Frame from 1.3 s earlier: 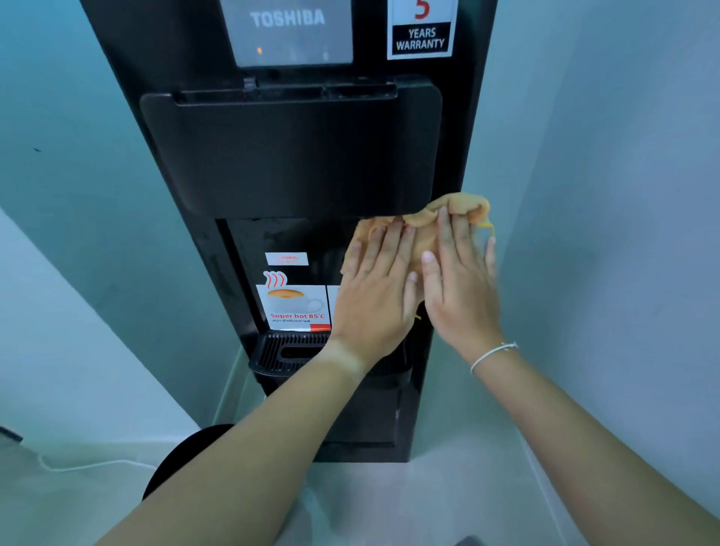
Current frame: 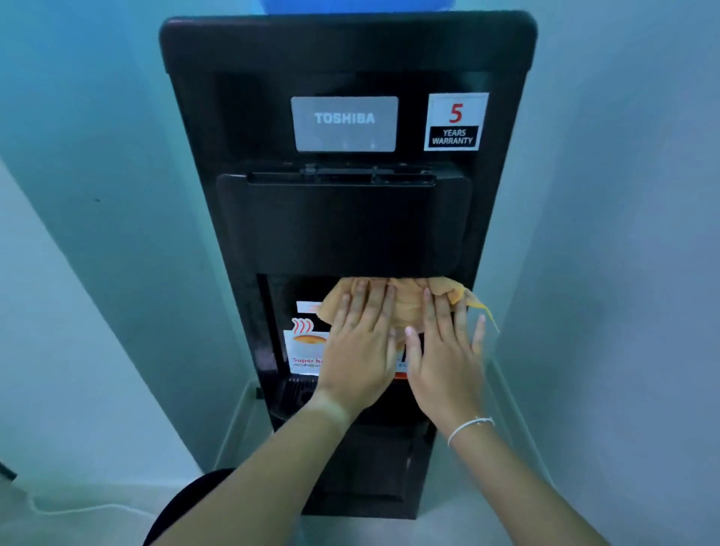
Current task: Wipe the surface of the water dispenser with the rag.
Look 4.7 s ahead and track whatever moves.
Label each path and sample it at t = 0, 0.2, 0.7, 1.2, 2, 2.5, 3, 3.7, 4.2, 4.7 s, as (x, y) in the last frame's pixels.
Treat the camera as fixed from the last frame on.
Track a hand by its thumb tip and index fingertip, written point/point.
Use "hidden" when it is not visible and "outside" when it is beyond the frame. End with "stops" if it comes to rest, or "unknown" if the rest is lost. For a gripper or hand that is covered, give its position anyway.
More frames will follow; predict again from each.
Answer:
yellow-orange rag: (408, 306) (425, 304) (451, 280) (429, 303) (463, 300) (445, 306) (463, 273) (390, 207) (262, 305) (255, 392)
left hand: (389, 329)/(380, 289) (410, 331)/(398, 294) (444, 320)/(432, 273) (386, 300)/(396, 278) (208, 253)/(222, 238) (200, 233)/(241, 216) (192, 228)/(239, 219) (156, 255)/(205, 254) (217, 276)/(210, 216) (193, 359)/(209, 352)
right hand: (412, 327)/(432, 294) (429, 325)/(449, 290) (449, 283)/(462, 241) (449, 298)/(467, 255) (490, 207)/(484, 168) (473, 212)/(473, 173) (469, 160)/(425, 137) (245, 170)/(198, 173) (275, 145)/(212, 110) (320, 234)/(261, 218)

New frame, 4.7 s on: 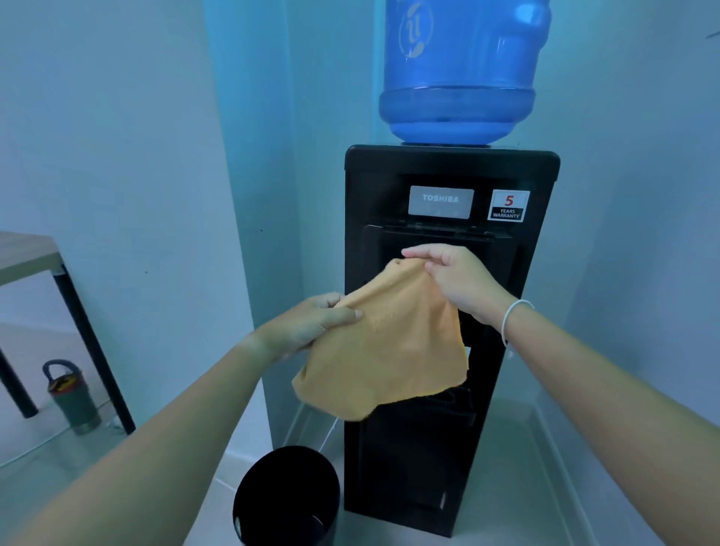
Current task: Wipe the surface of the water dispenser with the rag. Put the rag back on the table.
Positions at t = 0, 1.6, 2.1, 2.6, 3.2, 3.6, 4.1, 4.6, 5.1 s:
yellow-orange rag: (388, 340) (311, 363) (291, 369) (239, 331) outside outside outside outside outside
left hand: (364, 316)/(364, 318) (233, 329)/(237, 334) (270, 326)/(276, 332) (226, 300)/(233, 304) outside outside outside outside outside
right hand: (431, 261)/(400, 251) (386, 308)/(377, 316) (313, 331)/(309, 331) (246, 300)/(229, 301) (1, 139)/outside outside outside outside outside

